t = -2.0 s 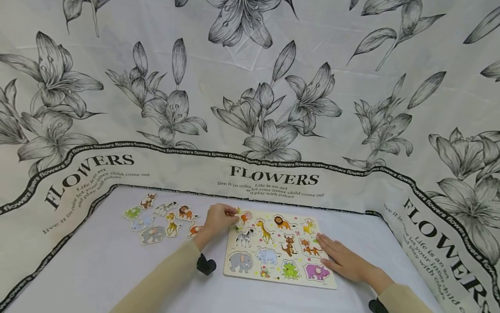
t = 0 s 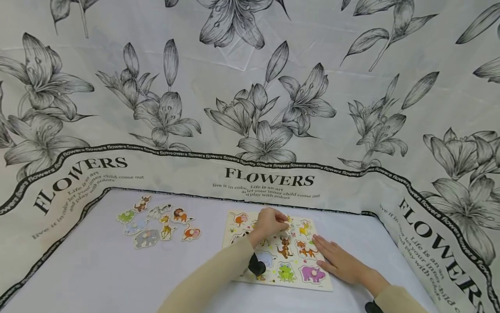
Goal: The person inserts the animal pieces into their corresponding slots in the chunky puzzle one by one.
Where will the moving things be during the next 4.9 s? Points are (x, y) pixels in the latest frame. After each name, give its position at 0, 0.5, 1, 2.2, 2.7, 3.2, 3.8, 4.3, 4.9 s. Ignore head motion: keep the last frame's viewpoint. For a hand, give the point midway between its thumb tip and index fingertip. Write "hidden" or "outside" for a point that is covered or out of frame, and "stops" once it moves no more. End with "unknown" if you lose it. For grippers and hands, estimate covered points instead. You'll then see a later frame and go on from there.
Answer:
yellow animal puzzle piece: (290, 223) (295, 225) (301, 227) (308, 229) stops
left hand: (295, 222) (301, 223) (307, 223) (313, 228) (314, 229) (314, 227) (313, 228) (312, 229) (301, 219)

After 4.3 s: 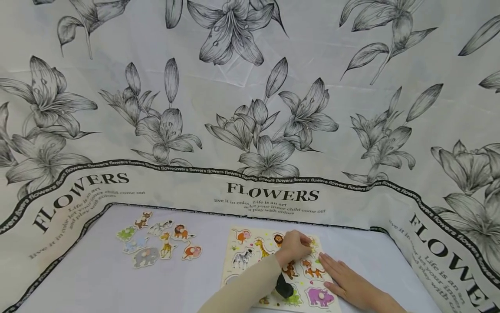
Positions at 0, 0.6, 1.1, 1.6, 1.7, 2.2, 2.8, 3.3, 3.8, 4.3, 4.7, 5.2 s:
left hand: (318, 246) (306, 235) (296, 227) (279, 223) (276, 223) (256, 223) (231, 224) (211, 225) (194, 223) (190, 223) (192, 227) (193, 227)

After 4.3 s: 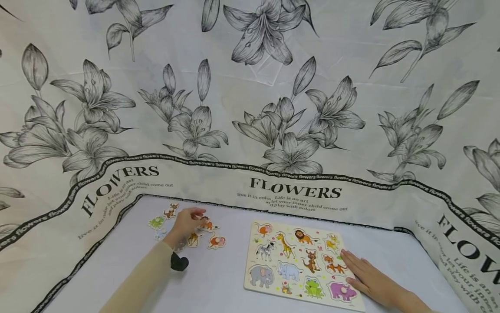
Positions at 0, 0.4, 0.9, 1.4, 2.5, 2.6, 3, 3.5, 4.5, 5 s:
lion puzzle piece: (206, 224) (206, 224) (206, 224) (208, 225) (208, 224) (208, 224) (208, 224) (211, 225) (222, 229) (233, 230)
left hand: (214, 216) (216, 219) (216, 220) (216, 221) (216, 221) (216, 222) (217, 220) (219, 222) (231, 225) (241, 226)

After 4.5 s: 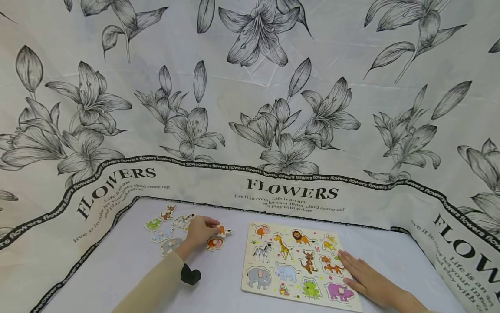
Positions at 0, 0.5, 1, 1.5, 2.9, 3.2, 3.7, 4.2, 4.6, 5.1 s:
lion puzzle piece: (220, 230) (230, 232) (243, 232) (259, 232) (284, 236) (289, 236) (295, 236) (299, 236) (300, 236) (304, 237)
left hand: (228, 227) (239, 228) (251, 228) (267, 229) (291, 232) (295, 232) (301, 233) (306, 233) (308, 232) (310, 234)

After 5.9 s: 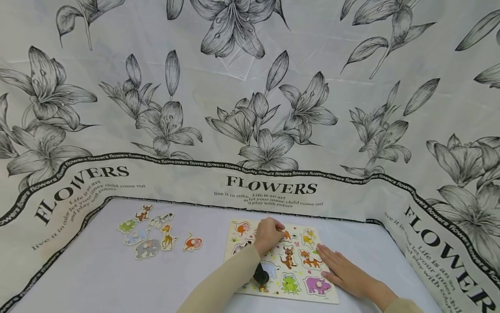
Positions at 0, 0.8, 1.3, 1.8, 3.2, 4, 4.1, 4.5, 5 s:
left hand: (292, 230) (290, 232) (289, 231) (287, 230) (252, 229) (232, 230) (228, 231) (216, 231) (206, 231)

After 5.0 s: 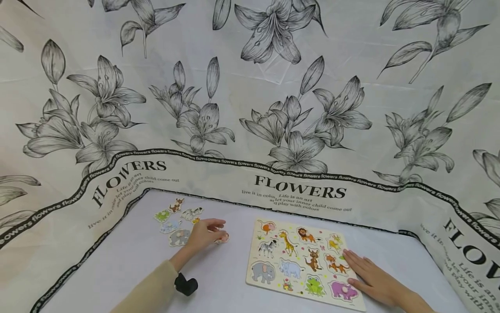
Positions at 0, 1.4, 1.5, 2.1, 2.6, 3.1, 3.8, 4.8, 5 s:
flamingo puzzle piece: (223, 237) (223, 237) (223, 237) (222, 236) (222, 236) (226, 236) (237, 236) (259, 227) (263, 226)
left hand: (233, 226) (227, 230) (228, 231) (230, 234) (231, 235) (234, 234) (245, 234) (265, 225) (269, 224)

